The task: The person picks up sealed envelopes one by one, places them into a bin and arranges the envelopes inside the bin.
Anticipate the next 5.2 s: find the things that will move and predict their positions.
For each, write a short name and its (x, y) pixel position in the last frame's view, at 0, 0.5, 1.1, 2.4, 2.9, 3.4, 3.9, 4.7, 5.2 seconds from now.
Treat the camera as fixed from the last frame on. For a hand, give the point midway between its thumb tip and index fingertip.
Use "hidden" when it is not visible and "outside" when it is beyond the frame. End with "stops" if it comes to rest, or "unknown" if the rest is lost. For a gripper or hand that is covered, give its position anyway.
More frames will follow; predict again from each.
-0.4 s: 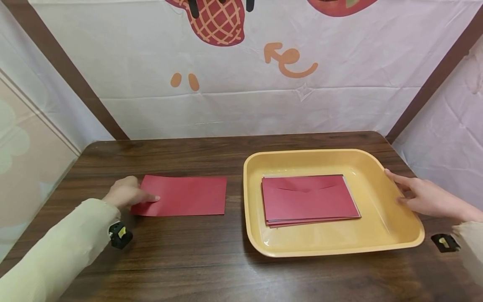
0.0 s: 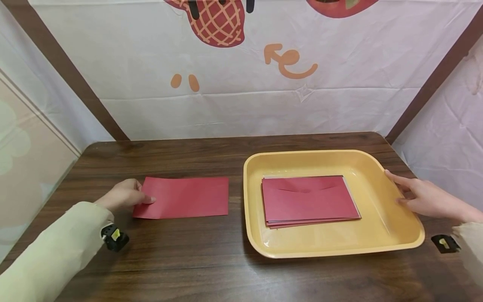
red envelope: (183, 197) (184, 198) (183, 197) (183, 169) (220, 167) (260, 173) (290, 182) (306, 189) (310, 194)
left hand: (138, 200) (139, 199) (137, 195) (134, 163) (171, 157) (210, 165) (243, 176) (264, 185) (266, 183)

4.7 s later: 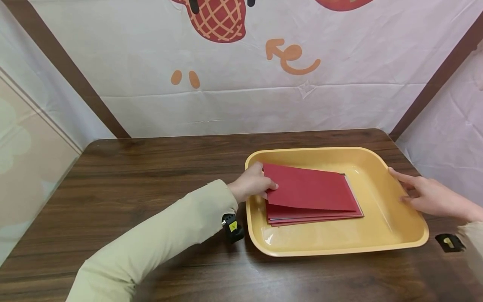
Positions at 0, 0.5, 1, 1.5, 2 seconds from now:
red envelope: (308, 187) (312, 192) (312, 195) stops
left hand: (265, 183) (268, 181) (269, 188) (266, 193) (263, 178)

